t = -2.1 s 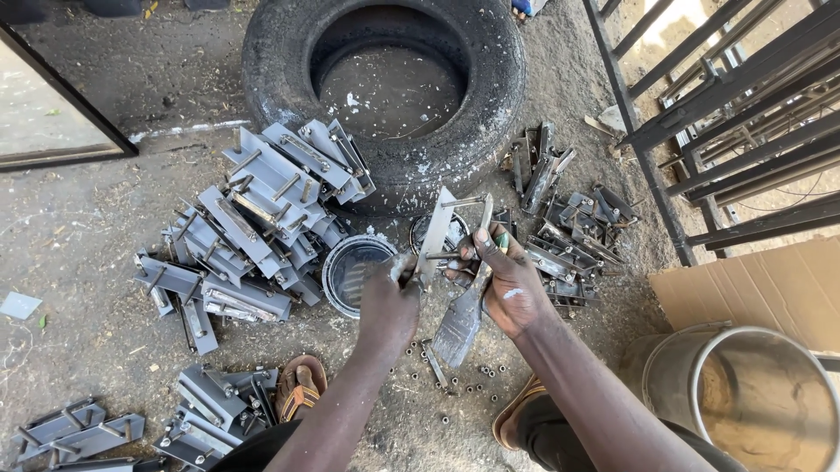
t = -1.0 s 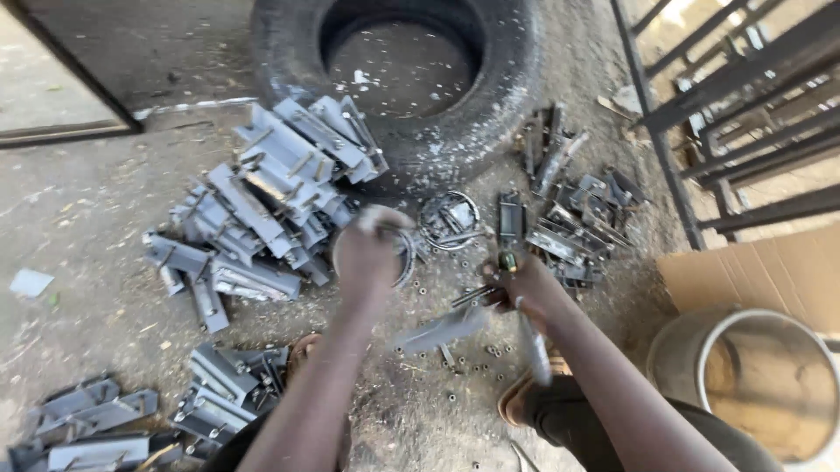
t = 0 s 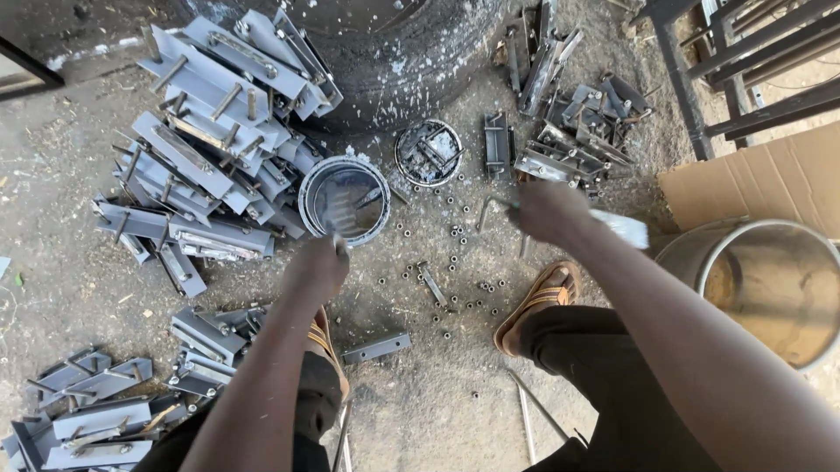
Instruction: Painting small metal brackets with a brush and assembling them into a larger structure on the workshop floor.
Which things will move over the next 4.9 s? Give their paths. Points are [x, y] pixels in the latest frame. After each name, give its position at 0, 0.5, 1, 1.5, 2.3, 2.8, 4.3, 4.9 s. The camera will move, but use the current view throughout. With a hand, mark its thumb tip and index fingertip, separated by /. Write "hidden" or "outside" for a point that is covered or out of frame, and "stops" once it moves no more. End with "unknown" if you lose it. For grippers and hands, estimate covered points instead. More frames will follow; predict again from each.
paintbrush with green-tipped handle: [606, 226] [516, 287] [504, 266] [501, 264] [524, 185] [510, 202] [515, 212] [529, 215]
gray painted angle bracket: [377, 347] [377, 347] [369, 315] [371, 296] [426, 242] [359, 159] [389, 131] [394, 132]
square metal U-bolt: [505, 212] [481, 240] [467, 206] [468, 205] [469, 212] stops
square metal U-bolt: [429, 152] [429, 152] [429, 152] [429, 152] [480, 119] [465, 173] [480, 112] [486, 120]
left hand: [341, 253]/[344, 259] [384, 377]/[381, 382] [377, 370]/[370, 376] [368, 362]/[374, 364] [323, 272]/[328, 260] [290, 215]/[289, 203] [358, 144]/[357, 139] [363, 147]/[360, 140]
right hand: [517, 221]/[531, 214] [490, 237]/[487, 235] [472, 219]/[475, 219] [479, 214]/[477, 213] [496, 112]/[490, 113] [471, 177]/[465, 154] [509, 131]/[495, 137] [509, 137]/[499, 142]

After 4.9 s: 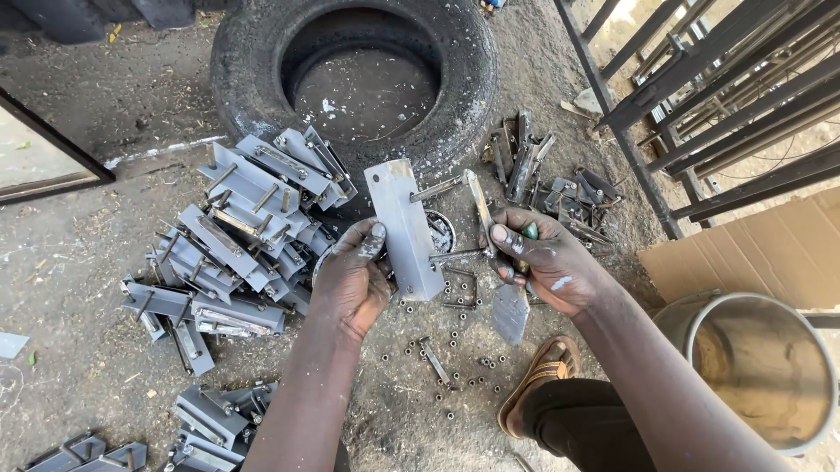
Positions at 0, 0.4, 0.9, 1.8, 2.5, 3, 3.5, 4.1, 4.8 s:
paintbrush with green-tipped handle: [514, 292] [506, 295] [519, 327] [492, 392] [508, 288] [482, 328] [478, 329] [458, 260] [518, 297]
gray painted angle bracket: [404, 229] [401, 229] [383, 254] [386, 240] [384, 233] [424, 251] [420, 246] [427, 247] [407, 236]
square metal U-bolt: [475, 216] [474, 218] [464, 259] [467, 250] stops
square metal U-bolt: [434, 362] [434, 362] [434, 362] [436, 345] [473, 212] [437, 247] [430, 245] [424, 250] [401, 226]
left hand: [375, 238]/[373, 231] [373, 233]/[370, 227] [360, 252]/[354, 244] [368, 231]/[369, 225] [363, 234]/[366, 227] [403, 245]/[410, 241] [402, 245]/[411, 240] [411, 252]/[418, 245] [415, 250]/[418, 247]
right hand: [493, 230]/[486, 234] [493, 232]/[484, 234] [469, 260]/[463, 257] [441, 367]/[442, 367] [475, 229]/[474, 232] [438, 249]/[437, 261] [431, 249]/[431, 263] [431, 274]/[435, 277] [421, 267]/[424, 246]

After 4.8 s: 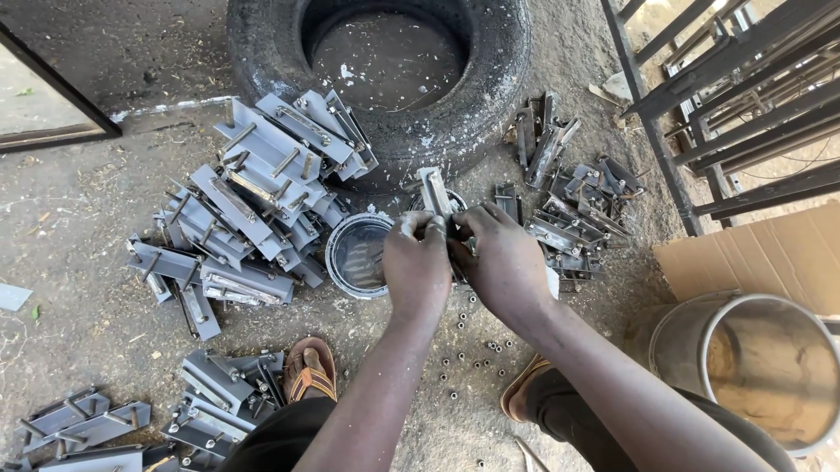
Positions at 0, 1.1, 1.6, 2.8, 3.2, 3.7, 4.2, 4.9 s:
paintbrush with green-tipped handle: [550, 281] hidden [533, 285] [576, 293] [587, 308] hidden hidden [515, 339]
gray painted angle bracket: [437, 210] [425, 223] [442, 211] [449, 204] [436, 205] [411, 208] [415, 212] [399, 207]
square metal U-bolt: hidden [483, 269] [498, 227] [563, 207] [553, 218] [484, 322] [486, 317] [486, 284]
square metal U-bolt: [432, 199] [423, 220] [437, 207] [442, 200] [430, 201] [400, 201] [405, 205] [386, 202]
left hand: [446, 225]/[448, 222] [412, 218]/[421, 221] [419, 202]/[429, 203] [417, 193]/[422, 191] [415, 184]/[418, 188] [395, 199]/[402, 199] [395, 201]/[402, 195] [369, 193]/[381, 194]
right hand: [449, 243]/[454, 222] [485, 262]/[497, 280] [503, 234]/[507, 220] [547, 193]/[523, 210] [546, 196]/[530, 219] [481, 304]/[483, 323] [484, 296]/[489, 322] [490, 273]/[485, 278]

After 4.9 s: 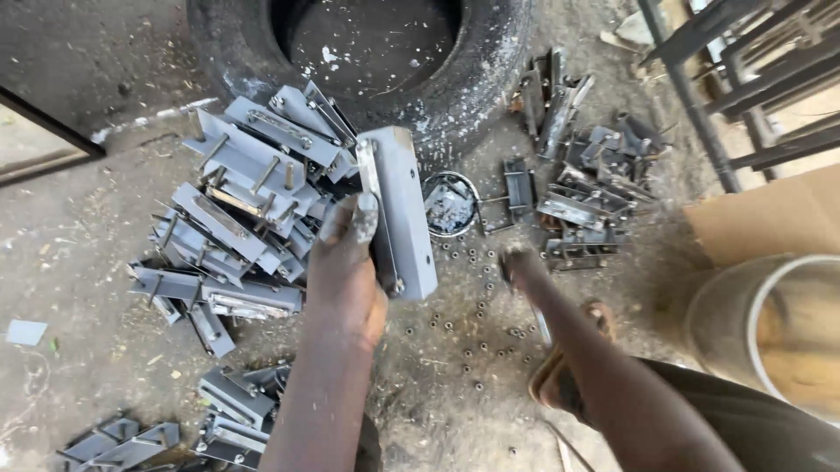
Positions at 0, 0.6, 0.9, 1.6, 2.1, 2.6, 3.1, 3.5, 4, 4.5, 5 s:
paintbrush with green-tipped handle: [541, 323] [571, 292] [579, 286] [561, 298] [584, 309] [522, 252] [594, 269] [653, 283] [638, 248] [605, 173] [596, 166]
gray painted angle bracket: [398, 212] [441, 216] [449, 195] [458, 209] [454, 208] [451, 214] [466, 194] [457, 188] [422, 212] [410, 201] [415, 195]
square metal U-bolt: [505, 269] [576, 200] [561, 199] [500, 219] [488, 215] [480, 223] [479, 213] [467, 207] [438, 204] [433, 199] [448, 206]
square metal U-bolt: [379, 214] [415, 216] [421, 197] [430, 210] [426, 209] [422, 210] [432, 173] [483, 152] [396, 198] [383, 202] [391, 209]
left hand: [360, 202]/[375, 199] [404, 202]/[410, 207] [408, 184]/[415, 186] [421, 194]/[424, 191] [418, 193]/[422, 190] [419, 197]/[421, 198] [431, 195]/[428, 178] [480, 218]/[433, 195] [389, 217]/[396, 197] [373, 221]/[382, 208] [384, 223]/[399, 205]
right hand: [509, 256]/[504, 262] [605, 182]/[576, 173] [573, 188]/[567, 178] [521, 212]/[510, 210] [489, 247]/[475, 208] [463, 272]/[461, 246] [474, 250]/[493, 234] [498, 252]/[500, 223] [635, 164]/[628, 208] [658, 141]/[640, 138] [615, 163]/[600, 153]

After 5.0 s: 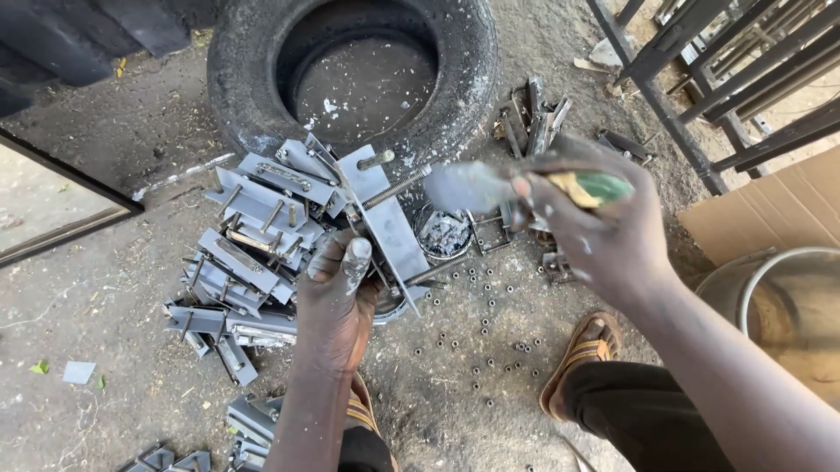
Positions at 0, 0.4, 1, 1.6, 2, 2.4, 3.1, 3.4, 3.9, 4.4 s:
paintbrush with green-tipped handle: [518, 187] [524, 175] [391, 248] [398, 245] [393, 246] [395, 282] [474, 176] [488, 172] [452, 190] [459, 173]
gray painted angle bracket: [385, 223] [385, 222] [267, 201] [255, 210] [262, 206] [289, 215] [318, 200] [348, 203] [370, 203] [365, 204]
square metal U-bolt: [413, 229] [407, 223] [292, 186] [283, 192] [292, 186] [314, 214] [343, 195] [375, 196] [404, 201] [396, 204]
square metal U-bolt: [365, 236] [360, 226] [253, 211] [242, 224] [254, 225] [271, 237] [301, 220] [333, 220] [354, 219] [348, 220]
left hand: [360, 248]/[371, 232] [363, 245]/[372, 233] [246, 225]/[257, 215] [234, 238]/[252, 227] [244, 230]/[257, 220] [269, 220]/[283, 204] [291, 222]/[303, 209] [326, 223]/[329, 210] [351, 219]/[356, 210] [340, 223]/[345, 214]
right hand: [531, 184]/[522, 177] [536, 168]/[530, 171] [373, 275]/[377, 270] [379, 266]/[394, 259] [376, 268]/[392, 278] [389, 278]/[408, 276] [526, 152]/[501, 166] [536, 153]/[525, 165] [473, 184]/[470, 176] [480, 163]/[475, 159]

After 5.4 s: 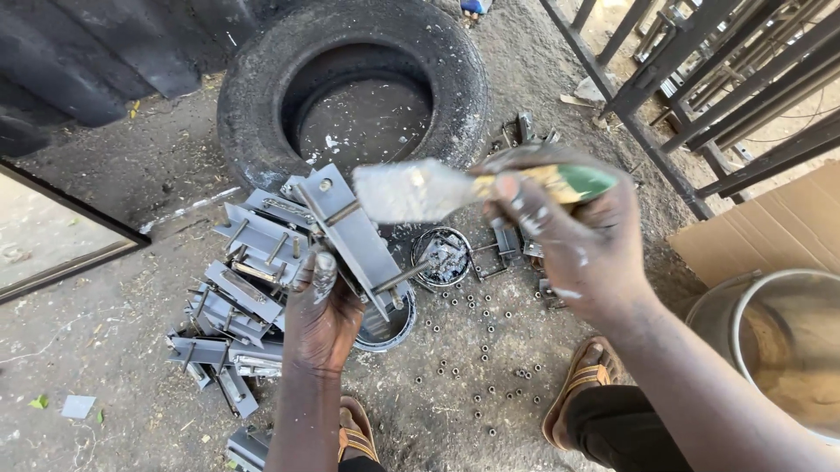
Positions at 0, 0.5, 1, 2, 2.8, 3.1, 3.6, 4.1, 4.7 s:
paintbrush with green-tipped handle: [472, 187] [453, 206] [461, 199] [459, 201] [567, 179] [516, 256] [472, 255] [479, 289] [479, 306]
gray painted angle bracket: [349, 236] [379, 251] [383, 241] [381, 250] [386, 259] [378, 261] [369, 263] [362, 265] [370, 263]
square metal U-bolt: [371, 243] [419, 280] [384, 246] [388, 259] [403, 225] [400, 222] [388, 219] [383, 225] [391, 225]
square metal U-bolt: [331, 249] hidden hidden hidden [367, 253] [363, 265] [351, 270] stops
left hand: [329, 260]/[331, 245] [361, 272]/[356, 240] [382, 273]/[363, 256] [395, 281]/[362, 261] [398, 298]/[342, 227] [398, 298]/[335, 239] [389, 300]/[328, 244] [381, 316]/[319, 254] [376, 312]/[340, 256]
right hand: [510, 190]/[495, 176] [456, 218]/[454, 200] [470, 212]/[467, 181] [498, 189]/[491, 176] [594, 182]/[559, 173] [542, 287]/[512, 242] [498, 270]/[473, 244] [503, 310]/[470, 287] [499, 326]/[465, 313]

